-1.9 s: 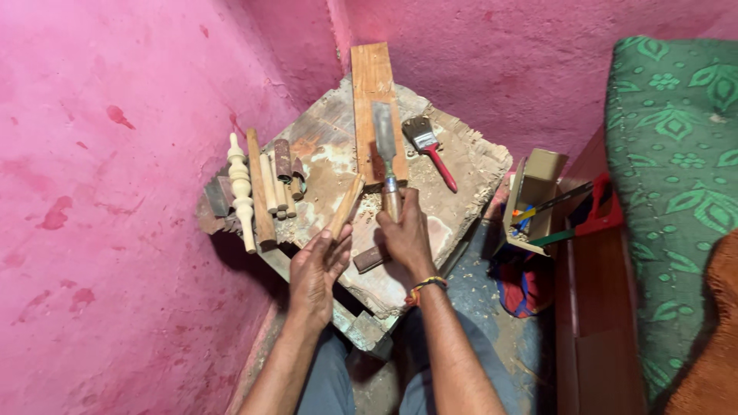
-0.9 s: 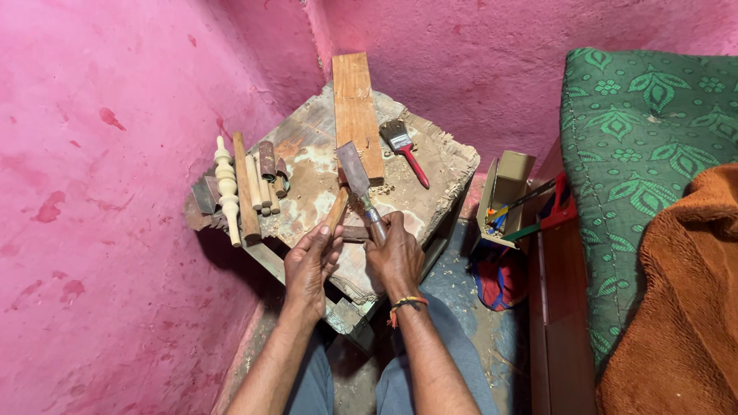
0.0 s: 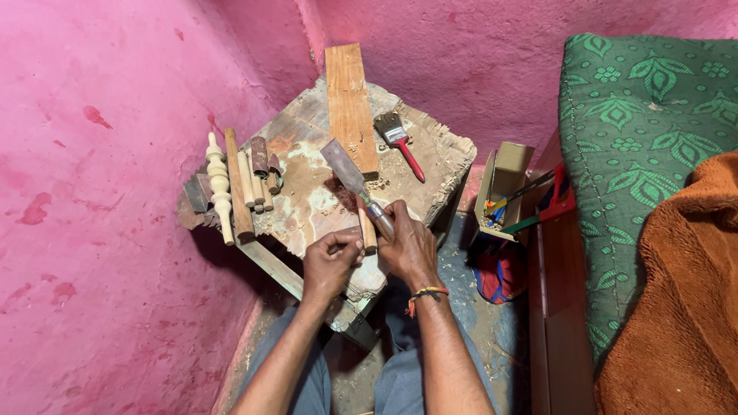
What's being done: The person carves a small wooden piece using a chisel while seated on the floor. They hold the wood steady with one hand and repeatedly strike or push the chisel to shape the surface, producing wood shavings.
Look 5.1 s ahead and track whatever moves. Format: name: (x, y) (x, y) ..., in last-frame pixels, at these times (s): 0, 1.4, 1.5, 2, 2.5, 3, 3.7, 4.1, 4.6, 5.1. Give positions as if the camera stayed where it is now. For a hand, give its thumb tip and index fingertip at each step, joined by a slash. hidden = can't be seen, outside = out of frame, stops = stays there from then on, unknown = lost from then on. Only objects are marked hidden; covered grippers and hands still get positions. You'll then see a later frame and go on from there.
wide chisel with wooden handle: (361, 193) (366, 186) (376, 181) (383, 235) (368, 272) (368, 256) (363, 258) (363, 265) (365, 276) (362, 272)
short wooden stick: (366, 224) (354, 210) (353, 209) (351, 210) (352, 210) (352, 200) (352, 206) (353, 209) stops
folded brown sandpaper strip: (348, 236) (358, 232) (359, 230) (368, 233) stops
left hand: (360, 240)/(359, 236) (367, 246)/(356, 216) (367, 246)/(355, 215) (356, 246)/(345, 217) (352, 246)/(346, 224) stops
right hand: (383, 236)/(392, 211) (379, 231)/(392, 209) (380, 225)/(397, 208) (374, 280)/(385, 271) (370, 308)/(379, 287) (368, 294)/(376, 275) (365, 288)/(372, 268) (367, 281)/(372, 263) (368, 305)/(373, 284) (370, 296)/(374, 276)

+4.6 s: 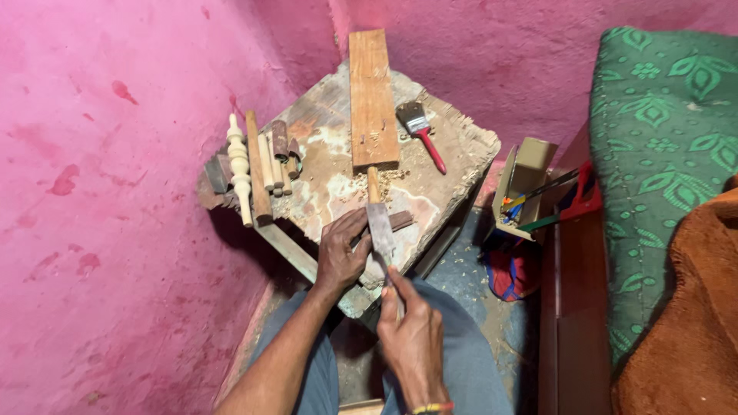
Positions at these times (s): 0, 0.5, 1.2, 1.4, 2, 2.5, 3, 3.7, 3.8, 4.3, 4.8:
wide chisel with wooden handle: (386, 259) (384, 255) (382, 235) (389, 260) (384, 258) (390, 224) (390, 250) (389, 255) (392, 250) (386, 210) (392, 225)
right hand: (389, 288)/(393, 268) (391, 279)/(396, 260) (386, 254)/(390, 236) (394, 306)/(399, 287) (393, 281)/(398, 262) (390, 266)/(395, 251) (393, 267)/(399, 249) (394, 277)/(400, 256) (395, 267)/(401, 250) (391, 245)/(394, 230) (392, 261)/(399, 244)

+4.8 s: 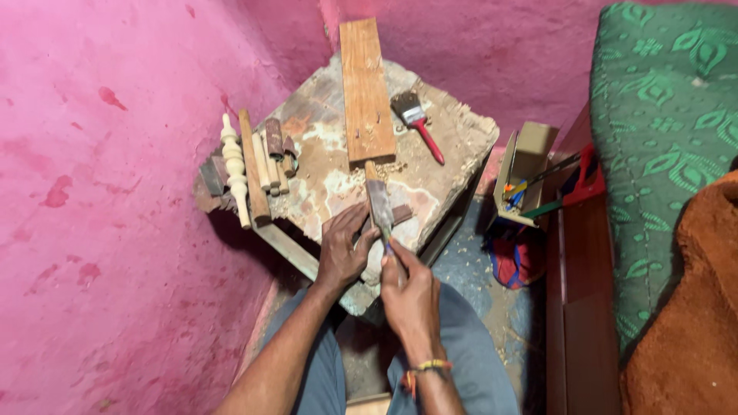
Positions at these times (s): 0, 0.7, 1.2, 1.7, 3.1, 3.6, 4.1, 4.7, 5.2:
wide chisel with wooden handle: (385, 229) (383, 233) (384, 252) (380, 233) (382, 235) (382, 236) (381, 242) (378, 235) (379, 234)
right hand: (386, 267)/(393, 248) (384, 273)/(390, 253) (389, 270)/(394, 252) (385, 273)/(389, 255) (387, 275)/(393, 256) (387, 265)/(392, 247) (382, 250)/(387, 232) (386, 272)/(391, 251) (381, 259)/(386, 239)

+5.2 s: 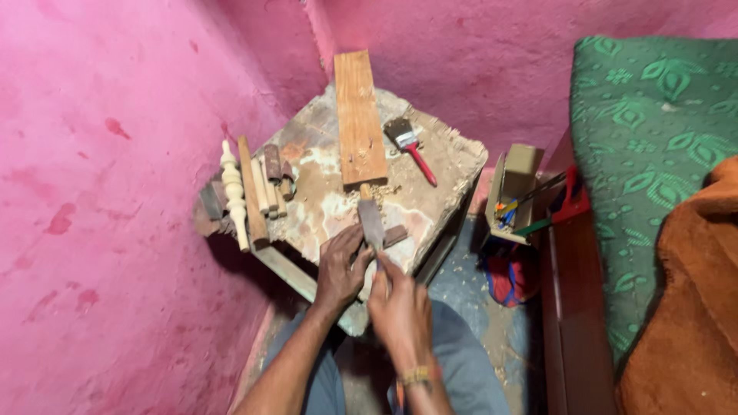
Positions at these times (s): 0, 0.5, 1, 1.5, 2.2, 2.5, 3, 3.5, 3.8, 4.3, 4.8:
wide chisel with wooden handle: (376, 247) (372, 253) (373, 221) (382, 259) (378, 261) (380, 255) (377, 243) (374, 249) (376, 256) (379, 245) (374, 256)
right hand: (379, 271)/(383, 251) (376, 265)/(380, 246) (374, 256)/(380, 239) (391, 293)/(395, 272) (384, 295)/(390, 274) (385, 289)/(390, 269) (380, 273)/(386, 254) (380, 262)/(384, 243) (385, 295)/(388, 274) (384, 285)/(388, 264) (379, 269)/(383, 249)

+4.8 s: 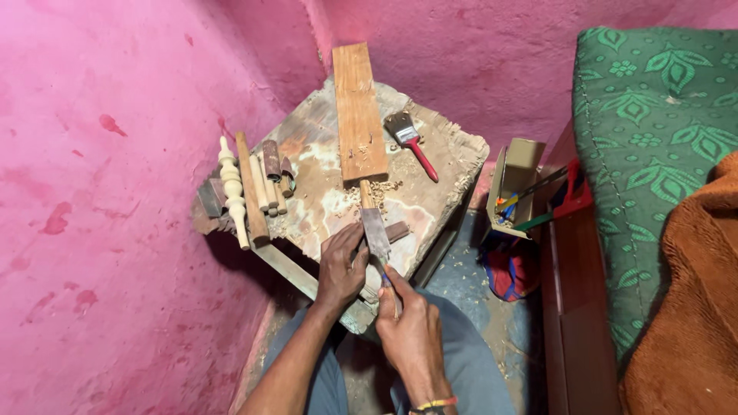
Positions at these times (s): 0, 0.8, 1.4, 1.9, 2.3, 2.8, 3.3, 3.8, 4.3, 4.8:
wide chisel with wooden handle: (382, 258) (382, 216) (386, 242) (386, 247) (384, 259) (391, 243) (386, 259) (386, 235) (385, 238) (382, 252)
right hand: (387, 271)/(390, 251) (383, 256)/(389, 238) (390, 276)/(395, 256) (390, 284)/(395, 262) (389, 283)/(393, 259) (391, 282)/(394, 261) (392, 276)/(394, 254) (388, 270)/(391, 248) (388, 272)/(391, 251) (384, 262)/(387, 242)

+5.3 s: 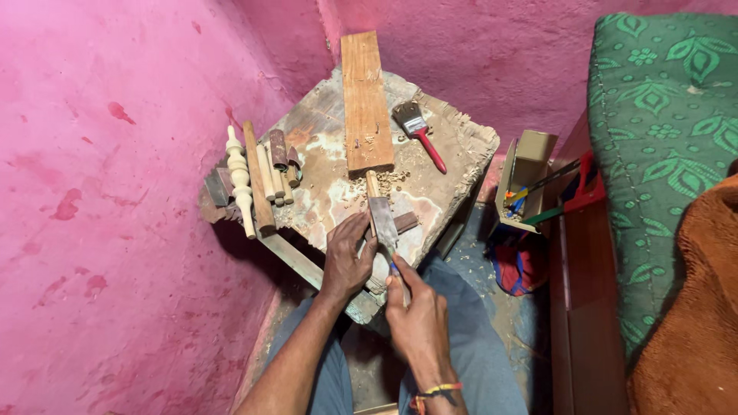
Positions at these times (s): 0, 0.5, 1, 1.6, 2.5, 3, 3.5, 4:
wide chisel with wooden handle: (390, 248) (385, 222) (395, 237) stops
right hand: (397, 280)/(400, 259) (388, 251)/(393, 231) (391, 272)/(403, 240) (390, 276)/(404, 240) stops

